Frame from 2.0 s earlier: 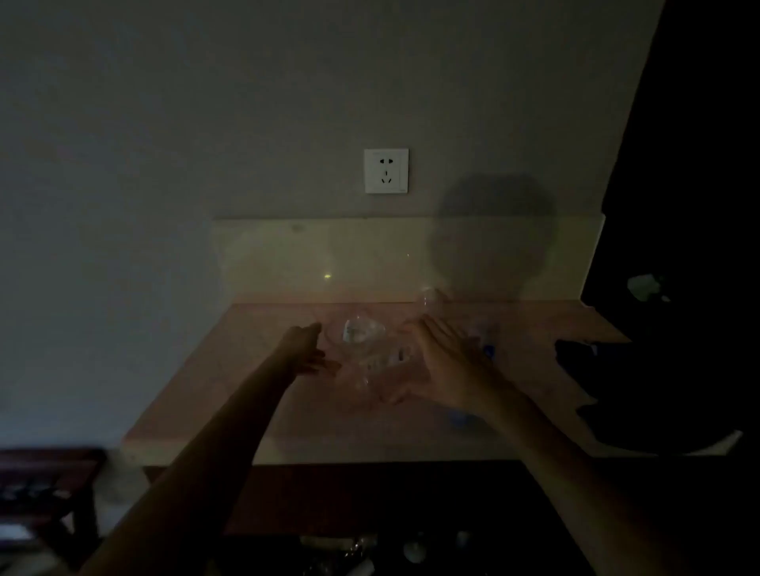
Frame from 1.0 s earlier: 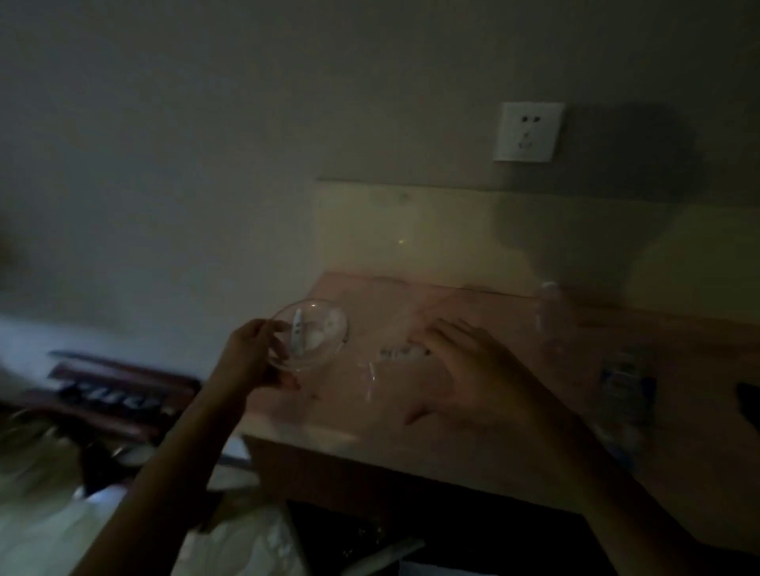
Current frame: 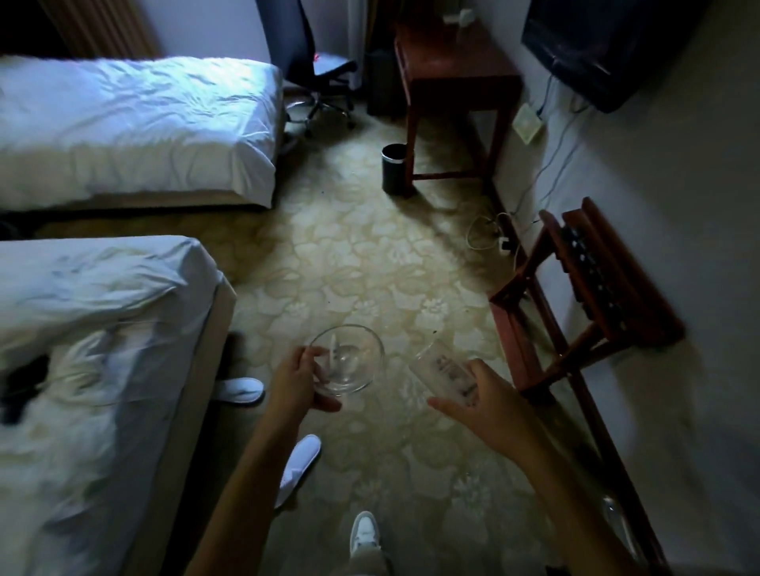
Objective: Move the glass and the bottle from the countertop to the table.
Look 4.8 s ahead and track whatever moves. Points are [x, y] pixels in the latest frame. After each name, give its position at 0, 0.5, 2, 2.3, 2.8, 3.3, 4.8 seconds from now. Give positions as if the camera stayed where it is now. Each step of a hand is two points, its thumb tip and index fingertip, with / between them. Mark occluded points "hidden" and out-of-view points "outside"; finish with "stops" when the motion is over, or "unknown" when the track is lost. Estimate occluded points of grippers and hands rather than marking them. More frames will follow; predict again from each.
clear glass dish: [346, 359] [348, 235] [369, 43] [391, 25] [420, 31] [431, 48] [431, 48]
clear bottle with white cap: [450, 378] [417, 247] [394, 59] [409, 44] [418, 50] hidden [437, 56]
left hand: [315, 356]/[328, 357] [326, 238]/[337, 240] [361, 49]/[365, 54] [385, 33]/[389, 37] [422, 37]/[420, 43] [427, 57]/[429, 59] [385, 80]/[383, 81]
right hand: [427, 401]/[453, 378] [400, 252]/[421, 253] [388, 53]/[397, 63] [406, 37]/[414, 49] [427, 45]/[420, 55] unknown

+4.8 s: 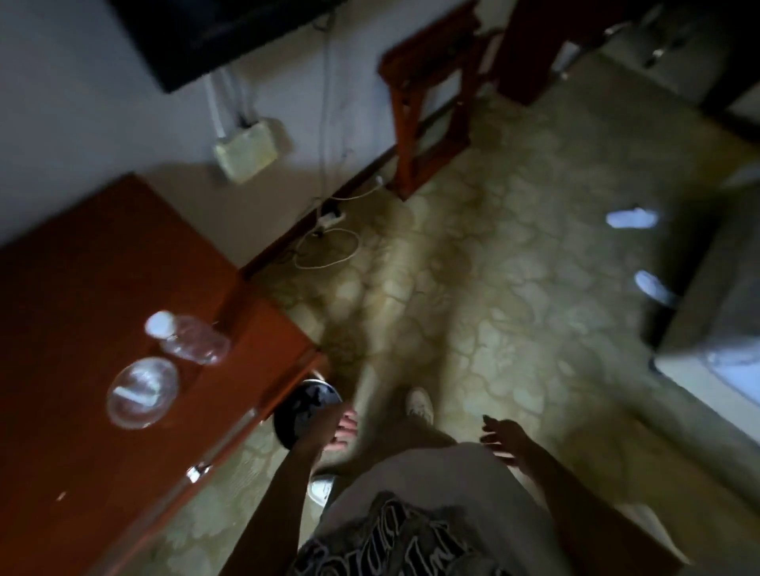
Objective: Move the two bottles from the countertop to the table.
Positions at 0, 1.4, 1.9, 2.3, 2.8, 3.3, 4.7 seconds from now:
left hand: [360, 408]/[358, 420] [597, 109]/[592, 119] unknown

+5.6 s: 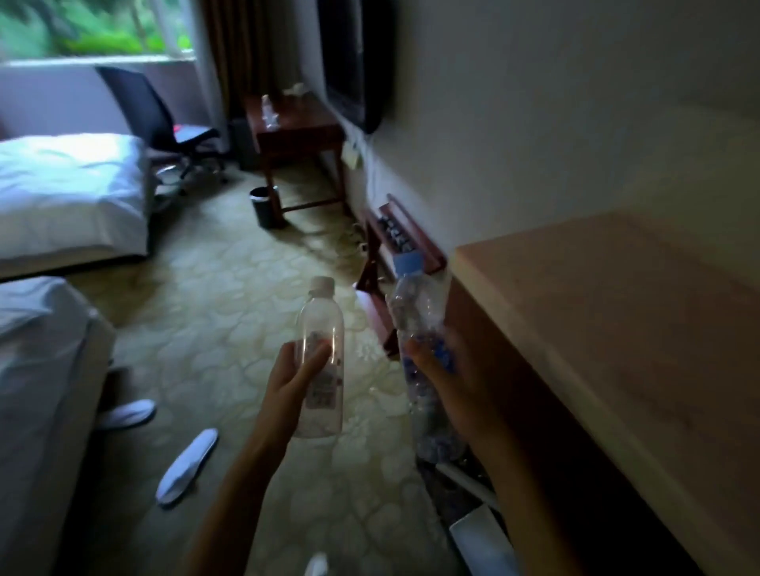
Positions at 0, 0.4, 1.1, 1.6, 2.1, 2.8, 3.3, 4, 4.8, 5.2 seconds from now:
clear bottle with white cap: [319, 360] [231, 357] [188, 253] [173, 203] [179, 152] [198, 114] [234, 100] [259, 109] stops
clear bottle with blue cap: [425, 359] [300, 358] [243, 247] [218, 199] [211, 147] [220, 113] [245, 105] [258, 103] stops
left hand: [326, 348]/[325, 346] [233, 342]/[237, 350] [191, 240]/[193, 257] [176, 192]/[177, 204] [181, 143]/[182, 151] [200, 108]/[201, 114] [232, 97]/[235, 99] [254, 109]/[261, 105] [243, 109]/[247, 111] [222, 137]/[224, 134]
right hand: [405, 346]/[412, 341] [277, 343]/[301, 354] [234, 242]/[241, 245] [208, 191]/[217, 199] [202, 139]/[213, 151] [214, 105]/[224, 117] [242, 102]/[251, 107] [253, 105]/[263, 102] [244, 123]/[247, 125] [190, 150]/[189, 148]

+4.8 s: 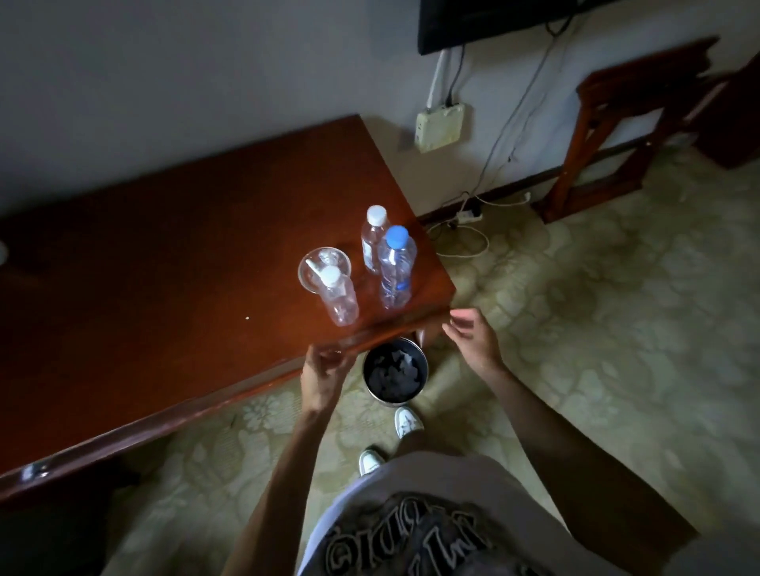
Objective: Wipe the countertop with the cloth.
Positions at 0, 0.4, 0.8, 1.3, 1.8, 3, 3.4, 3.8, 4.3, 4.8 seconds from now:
left hand: [358, 355]/[339, 353] [439, 435]/[423, 434] [581, 403]/[577, 406] [614, 334]/[603, 336] outside outside outside outside outside outside
right hand: [443, 331]/[451, 319] [555, 514]/[558, 517] [646, 566]/[645, 573] outside outside outside outside outside outside outside

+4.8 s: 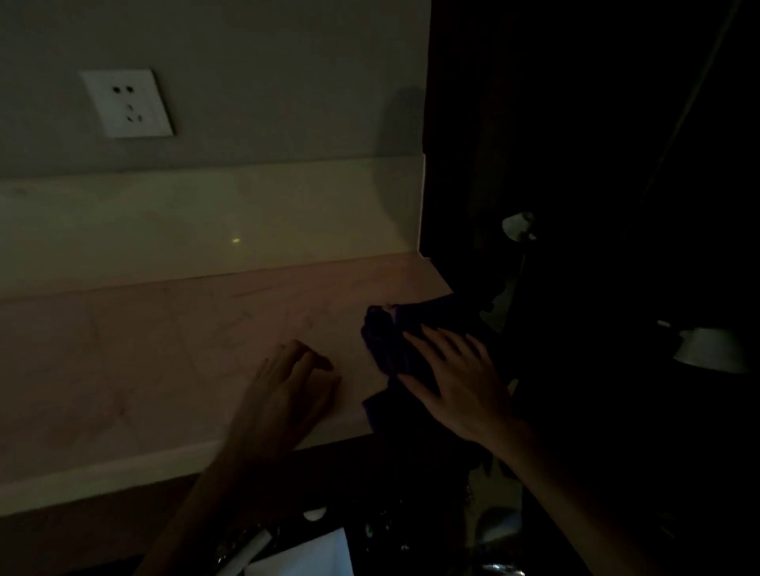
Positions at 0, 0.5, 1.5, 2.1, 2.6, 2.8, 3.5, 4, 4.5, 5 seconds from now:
dark purple cloth: [425, 362] [370, 280] [285, 300] [251, 386] [235, 306] [226, 289] [157, 389] [152, 299] [53, 426] [73, 306]
left hand: [334, 383]/[326, 371] [308, 380]/[297, 367] [153, 425]/[153, 405] [139, 428]/[145, 398] [117, 430]/[120, 403] [117, 436]/[121, 406] outside/[1, 421] outside/[10, 414] outside outside
right hand: [405, 372]/[410, 331] [343, 286]/[347, 266] [252, 304]/[260, 285] [189, 434]/[220, 362] [188, 320]/[211, 295] [182, 299]/[207, 278] [86, 414]/[127, 369] [98, 314]/[137, 288] outside/[12, 408] [12, 319]/[54, 297]

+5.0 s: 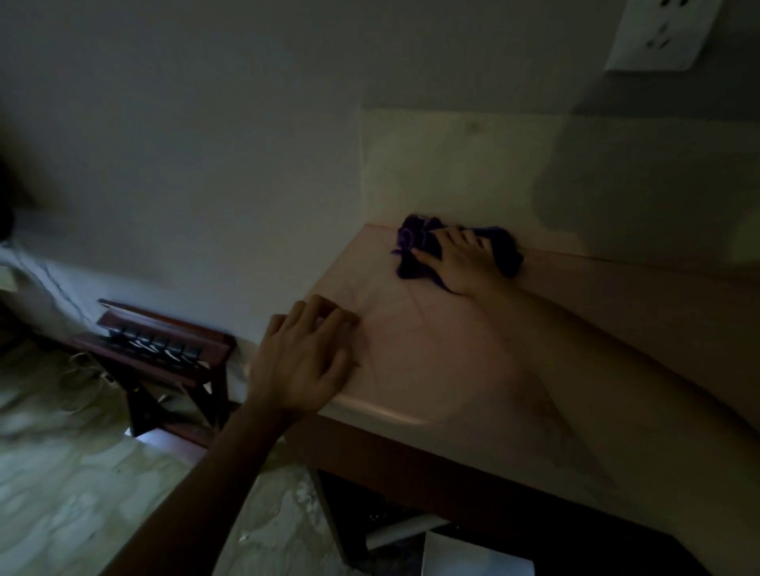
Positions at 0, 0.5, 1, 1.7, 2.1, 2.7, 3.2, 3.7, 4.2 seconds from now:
dark purple cloth: [454, 251] [403, 363] [375, 244] [334, 352] [378, 251] [503, 260] outside outside [650, 309]
left hand: [348, 345]/[350, 322] [312, 324]/[319, 324] [283, 326]/[298, 313] [271, 317]/[281, 308] [381, 331]/[380, 308] [568, 393]/[564, 367] [678, 419]/[657, 392] [643, 425]/[618, 394] [480, 378]/[481, 348]
right hand: [416, 250]/[434, 236] [347, 370]/[367, 332] [335, 246]/[356, 233] [283, 373]/[300, 324] [342, 252]/[359, 237] [482, 263]/[481, 242] outside outside [612, 310]/[593, 282]

